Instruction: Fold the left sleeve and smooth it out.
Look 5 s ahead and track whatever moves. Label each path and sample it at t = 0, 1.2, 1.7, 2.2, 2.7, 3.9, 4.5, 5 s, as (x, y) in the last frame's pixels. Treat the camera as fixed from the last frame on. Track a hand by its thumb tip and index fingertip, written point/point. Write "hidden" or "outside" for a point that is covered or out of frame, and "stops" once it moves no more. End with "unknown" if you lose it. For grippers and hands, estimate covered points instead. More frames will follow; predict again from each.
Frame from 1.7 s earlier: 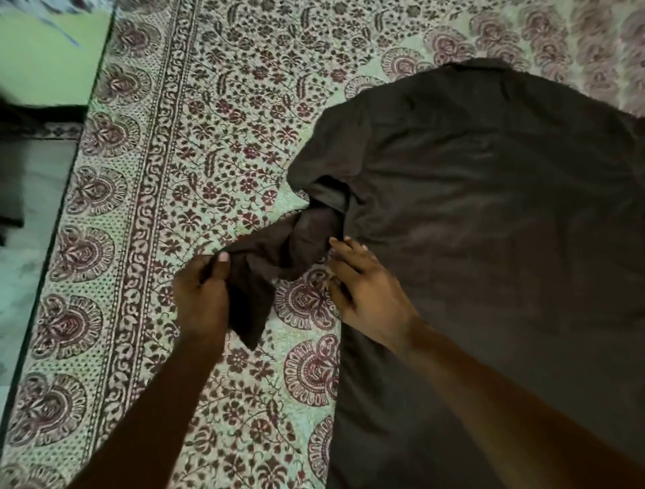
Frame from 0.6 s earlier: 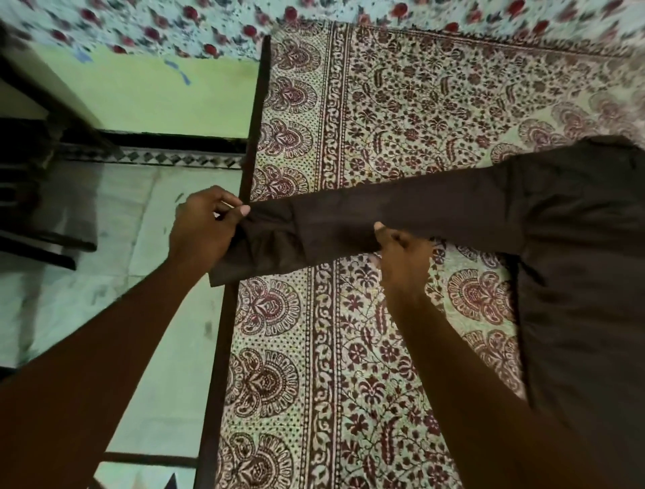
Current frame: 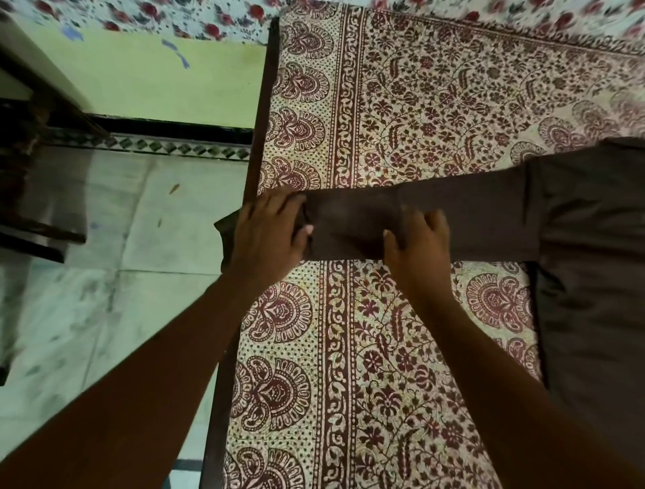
dark brown long-sleeved shirt: (595, 297) outside (644, 301) (597, 286) (591, 284) outside outside (568, 267)
left hand: (305, 229)/(296, 199) (323, 217)/(316, 182) (305, 194)/(304, 174) (243, 210)/(249, 202) (359, 226)/(364, 198) (540, 225)/(540, 197) (343, 236)/(322, 201) (261, 241)/(225, 230)
right hand: (388, 229)/(404, 208) (424, 220)/(428, 196) (448, 240)/(452, 213) (409, 237)/(420, 210) (405, 238)/(408, 207) (549, 245)/(559, 222) (434, 222)/(471, 190) (373, 217)/(408, 193)

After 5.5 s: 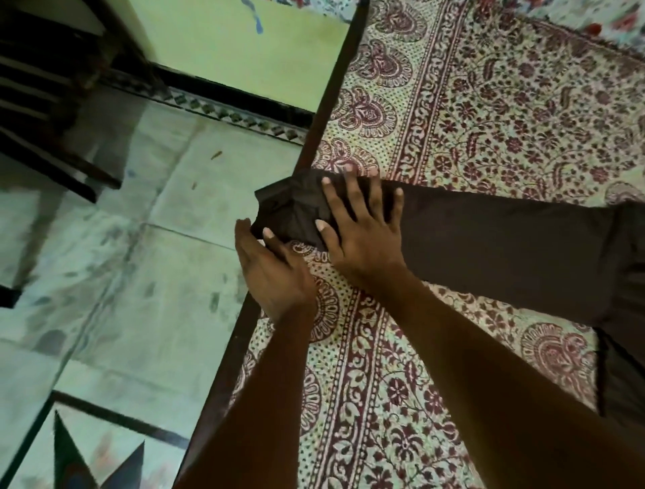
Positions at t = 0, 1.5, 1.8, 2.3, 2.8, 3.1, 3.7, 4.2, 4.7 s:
dark brown long-sleeved shirt: (610, 308) outside outside outside outside outside outside outside outside
left hand: (265, 231)/(249, 221) (454, 285)/(454, 244) (592, 364)/(596, 317) (608, 414)/(575, 409) (603, 424)/(602, 432) (598, 432)/(582, 411) (601, 421)/(589, 379) (596, 418)/(584, 378) (598, 418)/(599, 371)
right hand: (322, 222)/(332, 182) (574, 336)/(590, 304) (614, 435)/(640, 397) outside outside (643, 418)/(641, 374) (637, 371)/outside (630, 350)/(639, 314) (640, 298)/outside

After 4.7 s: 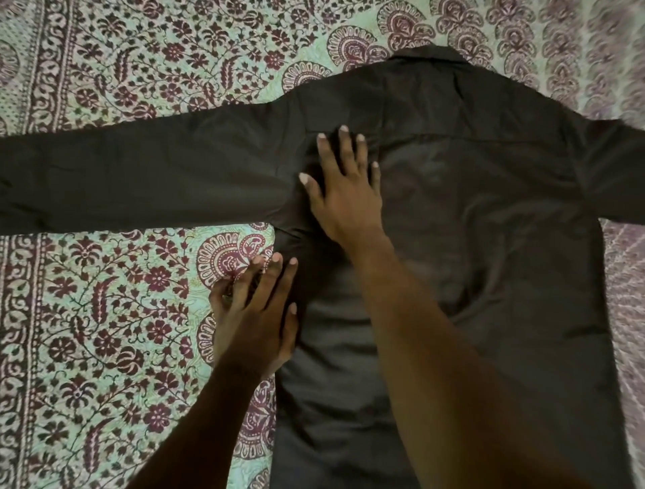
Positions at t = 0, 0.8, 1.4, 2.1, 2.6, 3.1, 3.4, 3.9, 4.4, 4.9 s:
dark brown long-sleeved shirt: (438, 277) (436, 285) (429, 290) (420, 287) (421, 281) (415, 284) (417, 277) (432, 301) (435, 311) (422, 297)
left hand: (288, 302)/(284, 259) (289, 302)/(285, 259) (297, 302)/(295, 268) (394, 267)/(397, 223) (394, 265)/(397, 221) (391, 264)/(398, 220) (394, 267)/(401, 223) (360, 451)/(371, 386) outside/(359, 427) outside/(401, 427)
right hand: (308, 177)/(325, 141) (387, 210)/(416, 177) (437, 237)/(475, 209) (531, 246)/(579, 243) (541, 238)/(587, 229) (489, 254)/(532, 229) (533, 299)/(586, 294) (457, 428)/(512, 406) (458, 488)/(491, 448) (479, 390)/(503, 348)

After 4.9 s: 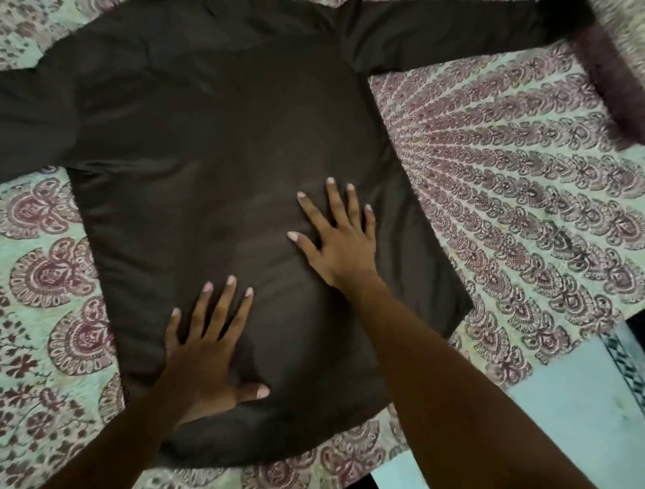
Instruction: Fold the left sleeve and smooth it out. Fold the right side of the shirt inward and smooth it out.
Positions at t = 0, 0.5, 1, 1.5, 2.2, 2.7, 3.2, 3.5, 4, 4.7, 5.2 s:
dark brown long-sleeved shirt: (247, 192) (253, 186) (267, 192) (253, 200) (254, 193) (256, 196) (256, 185) (256, 185) (256, 185) (44, 125) (62, 122)
left hand: (272, 399)/(250, 297) (279, 386)/(248, 286) (249, 421)/(227, 356) (213, 413)/(185, 362) (263, 431)/(208, 356) (227, 424)/(193, 376) (189, 433)/(176, 390) (112, 332)/(105, 303) outside outside outside
right hand: (295, 235)/(306, 196) (306, 263)/(327, 218) (363, 329)/(387, 287) (265, 427)/(246, 391) (367, 326)/(389, 279) (319, 383)/(329, 326) (273, 394)/(294, 351) (198, 303)/(209, 279) outside outside outside

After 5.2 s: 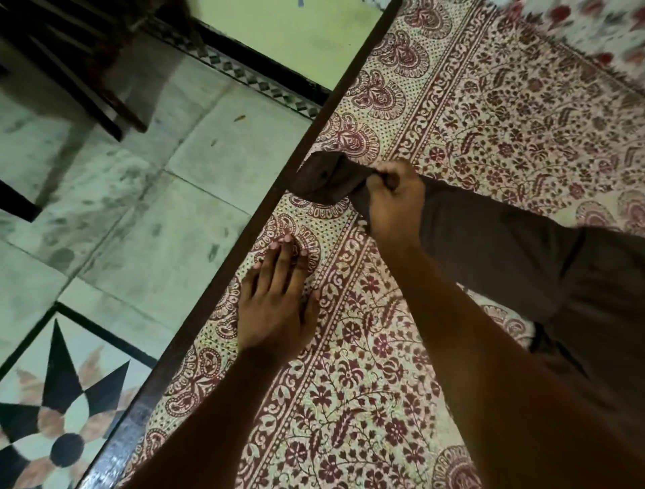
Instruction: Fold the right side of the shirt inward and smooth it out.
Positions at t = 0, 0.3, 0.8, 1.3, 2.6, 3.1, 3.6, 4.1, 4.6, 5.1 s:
dark brown long-sleeved shirt: (595, 323) (638, 403) (625, 447) (556, 413) (554, 402) (594, 414) (618, 408) (638, 405) (641, 404) (617, 418)
left hand: (313, 289)/(297, 250) (365, 292)/(346, 261) (506, 312)/(506, 271) outside outside (612, 373)/(605, 331) (591, 368)/(588, 326) (586, 368)/(575, 324) (585, 367)/(576, 323) (591, 366)/(581, 324)
right hand: (375, 183)/(376, 176) (485, 233)/(498, 220) outside outside outside outside outside outside outside (641, 357)/(641, 330)

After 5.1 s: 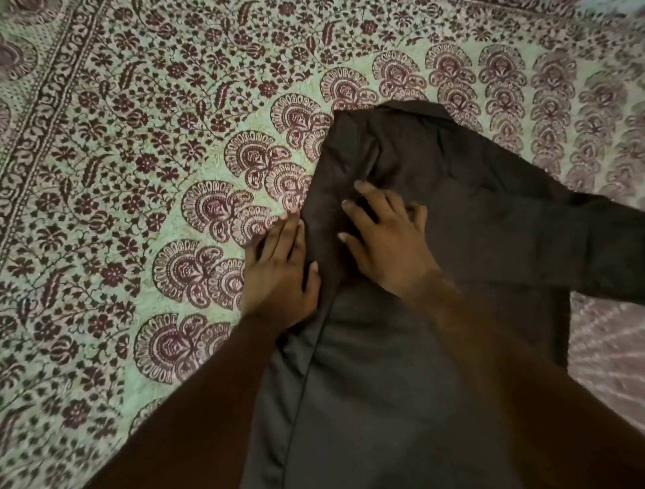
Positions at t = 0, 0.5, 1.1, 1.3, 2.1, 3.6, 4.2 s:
dark brown long-sleeved shirt: (428, 302) (417, 376) (408, 417) (409, 423) (410, 422) (416, 352) (403, 352)
left hand: (312, 265)/(297, 225) (258, 432)/(255, 382) outside outside outside (302, 399)/(297, 341) (302, 400)/(296, 341)
right hand: (346, 236)/(352, 208) (302, 407)/(318, 384) outside outside outside/(281, 444) (302, 217)/(324, 174) (291, 258)/(318, 208)

